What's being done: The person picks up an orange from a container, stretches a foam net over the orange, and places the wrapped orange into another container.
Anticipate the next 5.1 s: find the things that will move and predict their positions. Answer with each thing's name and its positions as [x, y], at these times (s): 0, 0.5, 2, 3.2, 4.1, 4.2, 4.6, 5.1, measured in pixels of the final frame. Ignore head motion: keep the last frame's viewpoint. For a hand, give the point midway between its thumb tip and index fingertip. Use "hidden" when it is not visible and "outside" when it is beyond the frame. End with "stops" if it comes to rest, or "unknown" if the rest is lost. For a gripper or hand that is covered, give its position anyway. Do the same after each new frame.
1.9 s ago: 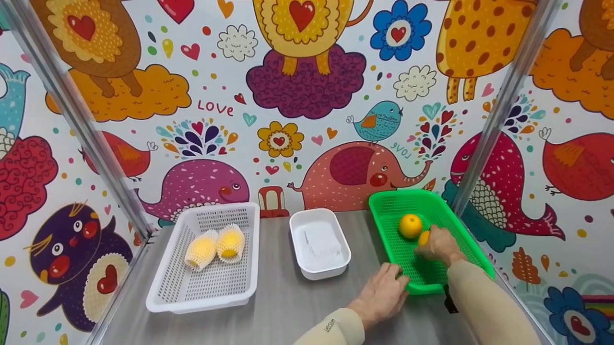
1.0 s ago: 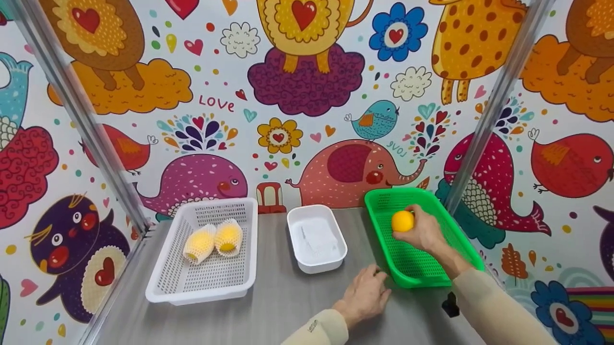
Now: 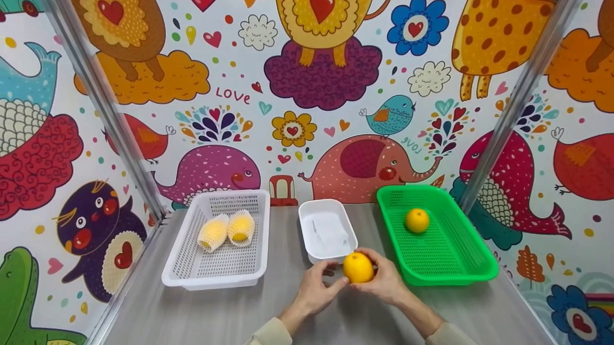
orange: [358, 267] [339, 289] [337, 297] stops
left hand: [344, 277] [335, 294] [323, 254] [329, 249] [332, 249] [331, 247] [326, 233] [316, 228]
right hand: [352, 272] [332, 296] [330, 303] stops

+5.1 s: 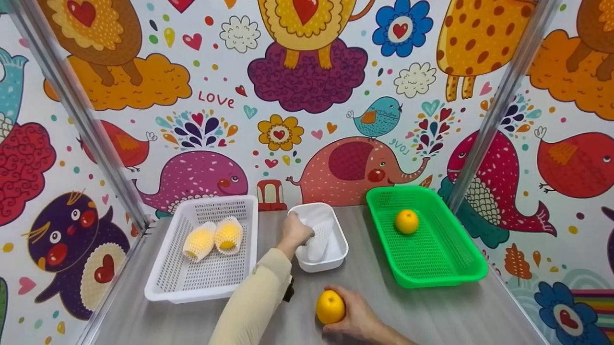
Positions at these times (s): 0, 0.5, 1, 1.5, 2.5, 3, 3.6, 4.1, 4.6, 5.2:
white foam net sleeve: [319, 237] [318, 241] [316, 253] [322, 269] [325, 271] [325, 281] [334, 293] [333, 313] [333, 316] [326, 302]
left hand: [305, 232] [307, 240] [309, 260] [315, 278] [321, 281] [326, 276] [321, 282] [317, 303] [318, 309] [313, 297]
right hand: [323, 313] [324, 315] [323, 315] [325, 299] [336, 262] [325, 271] [344, 279] [343, 295] [342, 305] [339, 290]

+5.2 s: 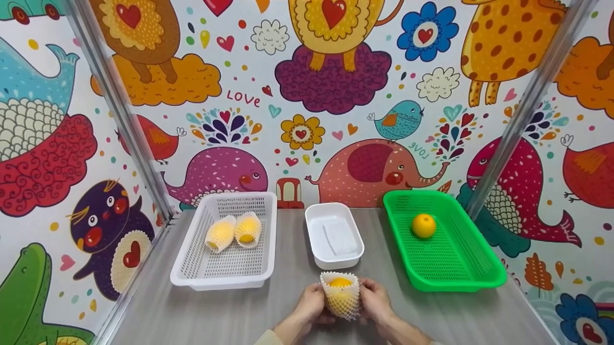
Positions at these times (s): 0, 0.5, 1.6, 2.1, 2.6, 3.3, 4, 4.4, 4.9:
orange: [342, 294] [336, 291] [341, 288] [340, 282] [331, 278] [299, 262] [257, 241] [245, 237] [240, 247]
white foam net sleeve: [342, 298] [336, 294] [341, 291] [341, 286] [333, 284] [300, 264] [259, 239] [247, 234] [241, 248]
left hand: [328, 292] [330, 288] [326, 284] [336, 277] [334, 278] [302, 261] [257, 244] [246, 242] [238, 253]
right hand: [354, 288] [348, 286] [345, 285] [349, 284] [337, 283] [322, 289] [295, 288] [279, 284] [262, 283]

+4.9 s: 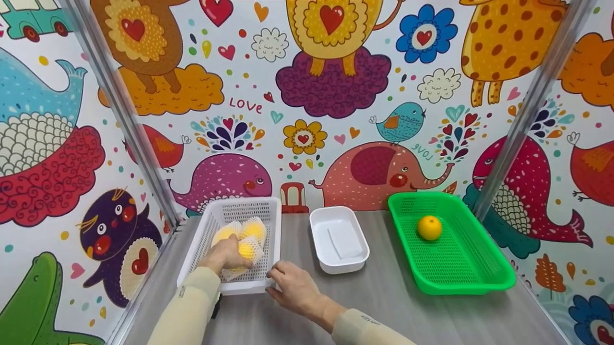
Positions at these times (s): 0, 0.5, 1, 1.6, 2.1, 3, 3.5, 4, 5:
left hand: [243, 258] [245, 264] [246, 264] [245, 251] [258, 254] [309, 269] [335, 280] [380, 282] [426, 285]
right hand: [268, 288] [267, 288] [268, 289] [273, 292] [288, 275] [344, 255] [381, 239] [420, 228] [433, 226]

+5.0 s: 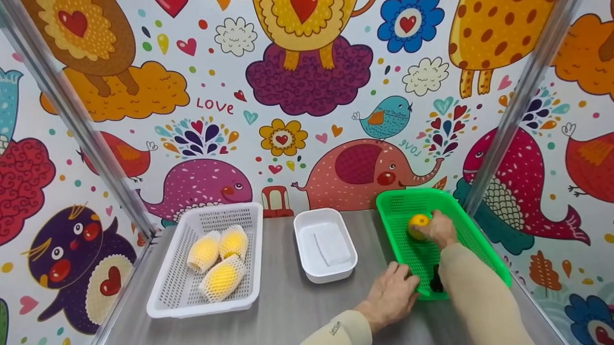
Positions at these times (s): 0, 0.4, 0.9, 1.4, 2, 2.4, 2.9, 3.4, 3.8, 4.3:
orange: [419, 226] [417, 224] [420, 226] [425, 227] [385, 246] [356, 282] [339, 312] [334, 325] stops
left hand: [418, 293] [415, 292] [414, 291] [406, 294] [370, 291] [345, 294] [336, 322] [334, 331] [320, 311] [320, 264]
right hand: [423, 225] [418, 230] [419, 231] [421, 230] [379, 250] [348, 285] [333, 316] [329, 328] stops

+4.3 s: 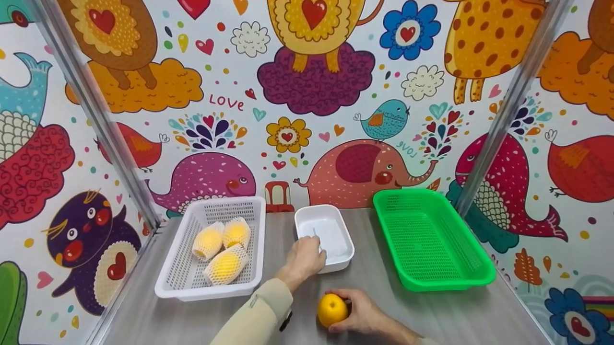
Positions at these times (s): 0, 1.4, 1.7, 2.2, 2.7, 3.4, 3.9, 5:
white foam net sleeve: [329, 239] [329, 239] [329, 236] [329, 234] [329, 229] [342, 238] [351, 252] [333, 276]
left hand: [320, 254] [330, 251] [330, 249] [323, 240] [322, 236] [327, 247] [334, 257] [332, 270]
right hand: [327, 314] [327, 314] [328, 313] [328, 315] [331, 315] [345, 267] [339, 260] [332, 273]

